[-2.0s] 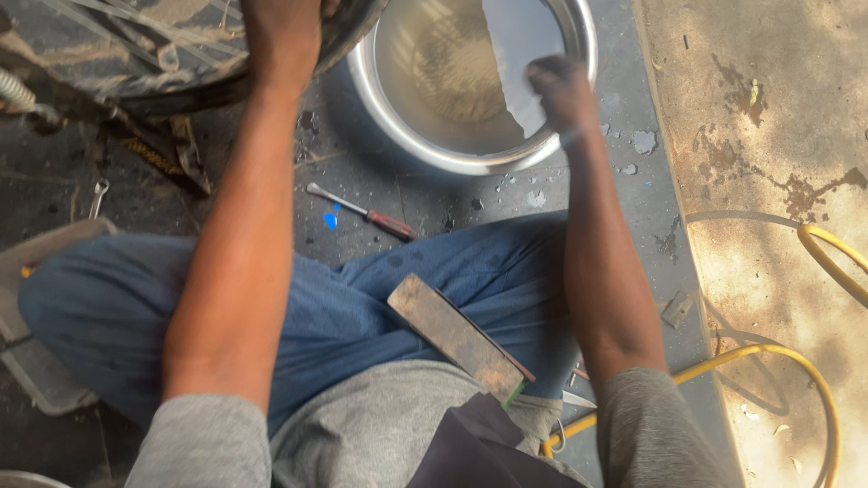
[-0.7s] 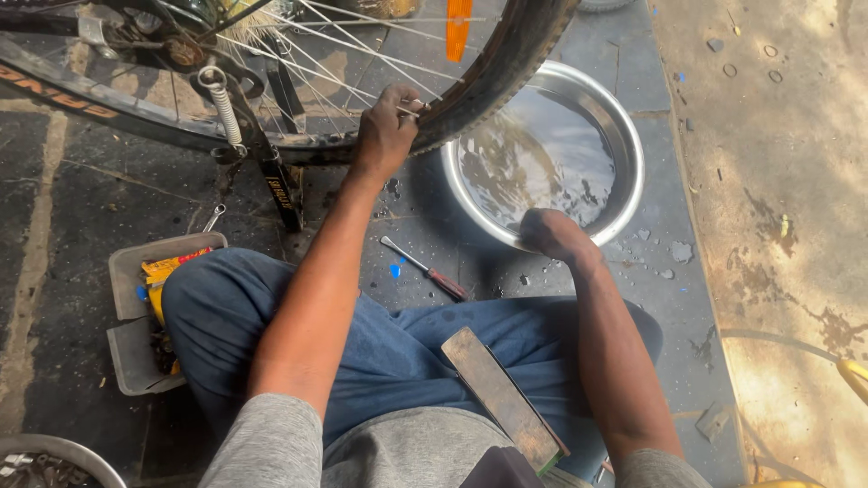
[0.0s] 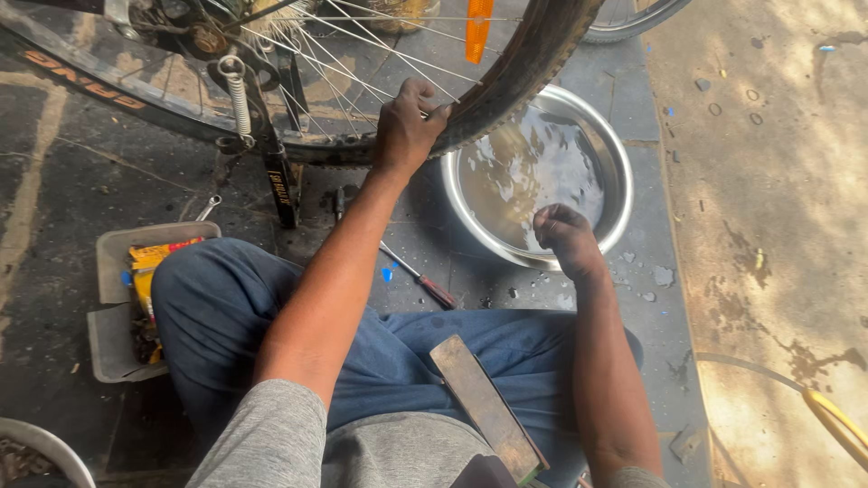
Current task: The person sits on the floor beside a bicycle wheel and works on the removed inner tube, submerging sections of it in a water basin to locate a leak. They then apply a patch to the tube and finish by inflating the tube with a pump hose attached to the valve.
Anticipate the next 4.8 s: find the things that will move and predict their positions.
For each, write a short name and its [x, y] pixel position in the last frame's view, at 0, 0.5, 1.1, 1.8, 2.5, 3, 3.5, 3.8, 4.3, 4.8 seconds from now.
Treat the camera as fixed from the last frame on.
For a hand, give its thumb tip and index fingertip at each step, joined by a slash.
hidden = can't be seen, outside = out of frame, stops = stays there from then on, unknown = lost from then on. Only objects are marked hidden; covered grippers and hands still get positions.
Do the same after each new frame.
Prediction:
bicycle wheel with orange reflector: [292, 54] [291, 55] [367, 114] stops
left hand: [440, 112]/[426, 94] [452, 104]/[436, 87] [506, 230]/[505, 207] [503, 239]/[501, 218] [522, 210]/[517, 209] [523, 210]/[531, 201] [481, 227]/[493, 221] [434, 259]/[435, 253] [419, 267]/[406, 267] [419, 263]/[413, 258]
right hand: [539, 224]/[535, 220] [536, 225]/[534, 206] [565, 212]/[542, 206] [544, 221]/[495, 223] [523, 210]/[529, 191] [532, 215]/[536, 206] [498, 230]/[496, 235] [467, 257]/[461, 249] [443, 261]/[437, 246] [442, 252]/[440, 236]

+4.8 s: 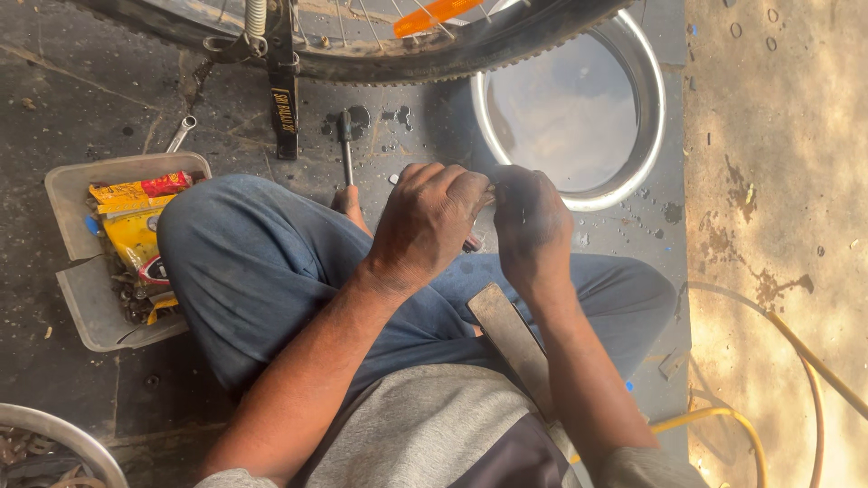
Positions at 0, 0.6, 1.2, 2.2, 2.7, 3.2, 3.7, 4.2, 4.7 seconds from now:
yellow OMNI packet: [138, 244] [138, 244] [138, 244] [138, 244] [138, 244] [105, 283] [116, 328] [136, 322] [136, 322]
left hand: [480, 202]/[475, 197] [477, 218]/[476, 207] [477, 207]/[475, 205] [529, 192]/[534, 182] [193, 206]/[183, 179] [158, 282]/[168, 265] [156, 262]/[92, 234] [148, 270]/[130, 254] [143, 272]/[138, 258]
right hand: [504, 189]/[505, 170] [515, 205]/[515, 178] [477, 219]/[486, 205] [547, 197]/[537, 176] [519, 134]/[521, 129] [519, 126]/[528, 115] [515, 131]/[517, 133] [534, 149]/[529, 150] [513, 155]/[509, 162]

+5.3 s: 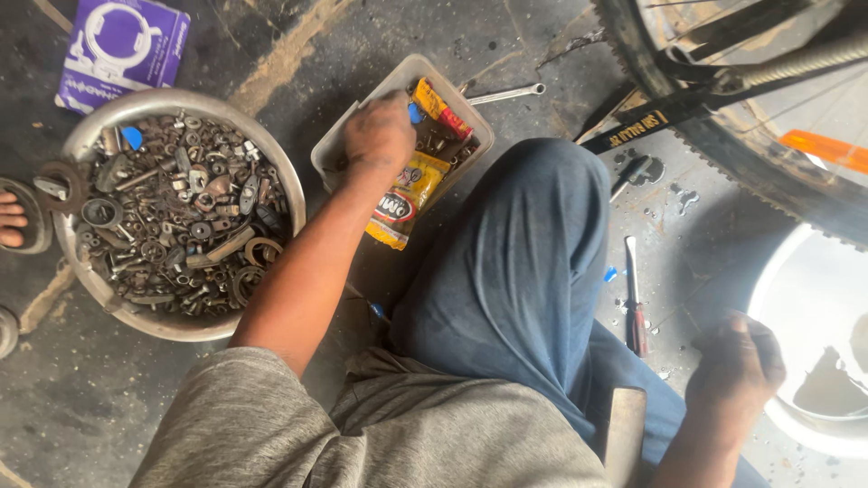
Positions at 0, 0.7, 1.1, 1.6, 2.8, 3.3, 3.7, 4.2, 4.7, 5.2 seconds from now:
small metal valve pin: hidden [417, 141] [438, 159] [699, 366] [722, 278] [756, 292] [787, 335] [788, 349] [779, 346] [763, 336]
left hand: [397, 117]/[399, 112] [408, 142]/[422, 119] [433, 153]/[449, 140] [684, 357]/[710, 359] [729, 263]/[727, 262] [745, 287]/[758, 284] [790, 327]/[780, 325] [784, 339]/[779, 336] [781, 338]/[771, 333] [763, 326]/[748, 324]
right hand: [737, 326]/[722, 322] [723, 323]/[710, 319] [698, 329]/[696, 319] [682, 372]/[703, 368] [776, 340]/[781, 352] [815, 349]/[811, 344] [793, 350]/[787, 342] [796, 364]/[798, 355] [776, 355]/[778, 347] [767, 344]/[771, 339]

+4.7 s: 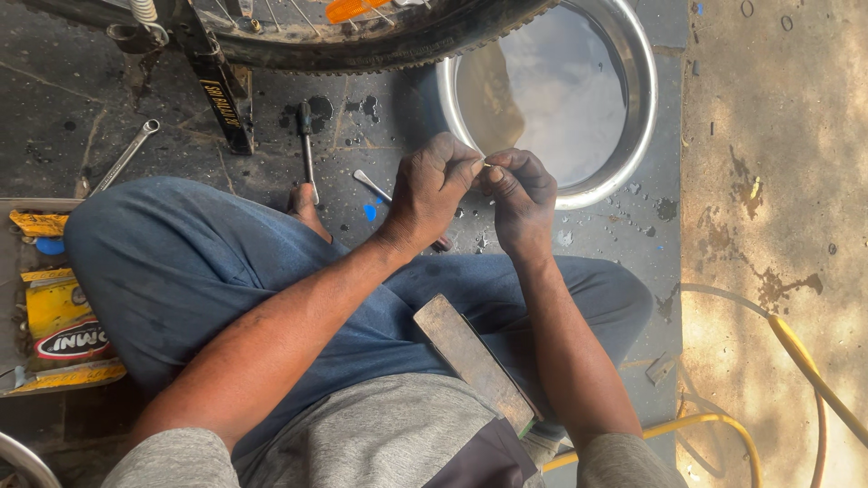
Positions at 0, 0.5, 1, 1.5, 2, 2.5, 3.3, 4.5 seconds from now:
small metal valve pin: [487, 164] [478, 164] [503, 209] [543, 235] [535, 249] [527, 264] [530, 264] hidden
left hand: [476, 159]/[472, 160] [468, 159]/[466, 164] [493, 222]/[490, 231] [526, 241]/[501, 255] [512, 242]/[498, 230] [522, 272]/[502, 296] [520, 272]/[492, 298] [516, 294]/[497, 285]
right hand: [493, 171]/[493, 162] [486, 167]/[484, 162] [506, 212]/[505, 221] [576, 259]/[567, 236] [539, 233]/[528, 240] [547, 285]/[554, 274] [558, 291]/[553, 271] [536, 283]/[530, 291]

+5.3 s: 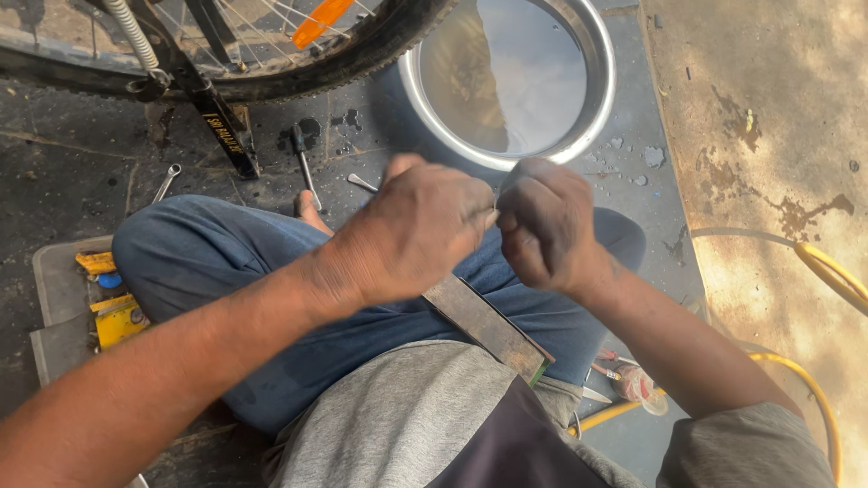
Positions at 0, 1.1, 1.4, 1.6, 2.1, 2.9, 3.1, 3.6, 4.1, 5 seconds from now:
bicycle wheel with orange reflector: [210, 38] outside outside outside outside outside outside outside outside outside
left hand: [483, 221]/[468, 227] [364, 42]/[359, 49] [352, 5]/[354, 14] [336, 24]/[344, 33] outside outside outside [401, 9]/outside [474, 158]/[474, 149] outside
right hand: [506, 223]/[514, 217] [460, 165]/[464, 164] [468, 158]/[469, 162] [463, 164]/[465, 166] [466, 164]/[469, 166] [464, 172]/[468, 173] [457, 172]/[461, 173] [477, 156]/[471, 145] [496, 150]/[481, 129] [492, 140]/[479, 139]

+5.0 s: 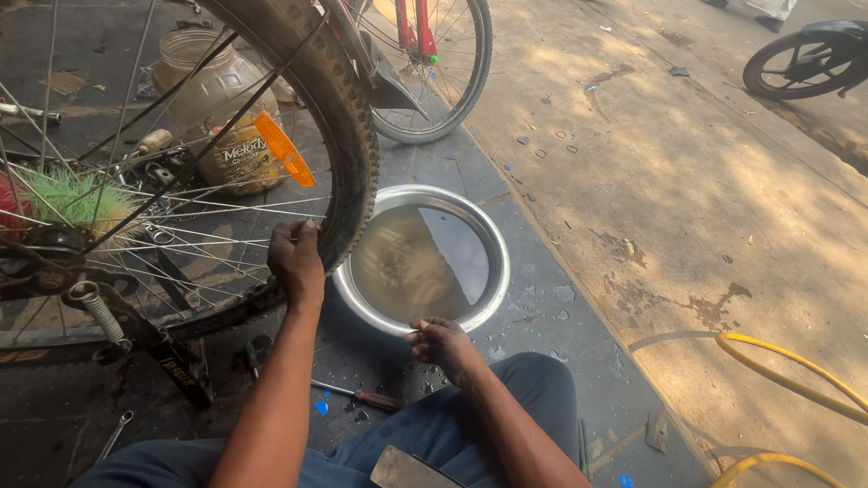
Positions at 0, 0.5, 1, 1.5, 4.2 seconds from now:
bicycle wheel with orange reflector: [136, 203] [130, 200] [142, 204] [143, 206] [305, 260]
yellow air hose: [773, 458] [773, 458] [773, 458] [773, 458] outside
right hand: [423, 320]/[412, 321] [420, 320]/[410, 321] [422, 320]/[412, 324] [420, 320]/[412, 323] outside

